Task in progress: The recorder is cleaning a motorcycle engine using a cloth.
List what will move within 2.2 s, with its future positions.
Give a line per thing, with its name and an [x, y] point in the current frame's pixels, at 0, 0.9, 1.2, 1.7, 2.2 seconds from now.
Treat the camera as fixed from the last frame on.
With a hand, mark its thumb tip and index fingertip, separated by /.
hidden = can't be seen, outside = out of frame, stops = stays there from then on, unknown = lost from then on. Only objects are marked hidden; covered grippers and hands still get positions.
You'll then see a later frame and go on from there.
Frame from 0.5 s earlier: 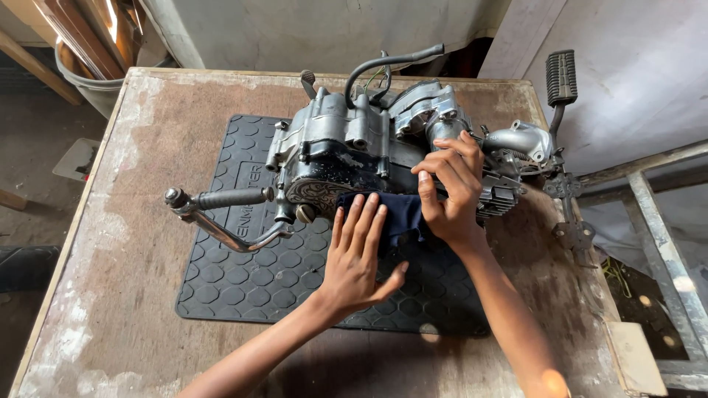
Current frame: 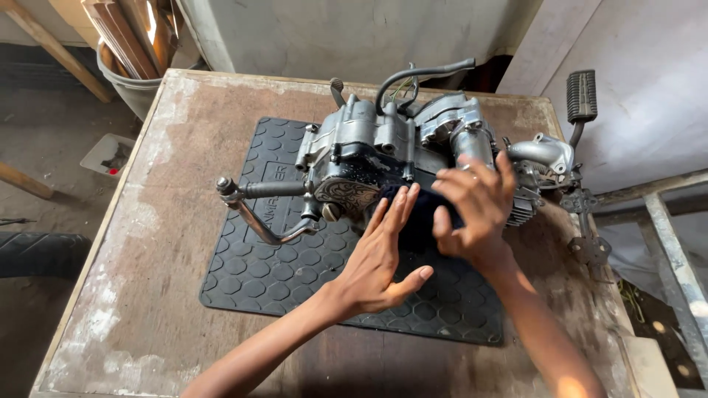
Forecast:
left hand: [429, 271]/[406, 192] [372, 144]/[380, 139] [372, 141]/[380, 135] [370, 142]/[380, 134] [371, 148]/[376, 136]
right hand: [432, 207]/[430, 183] [377, 264]/[369, 226] [384, 248]/[368, 231] [372, 253]/[364, 243] [389, 257]/[370, 239]

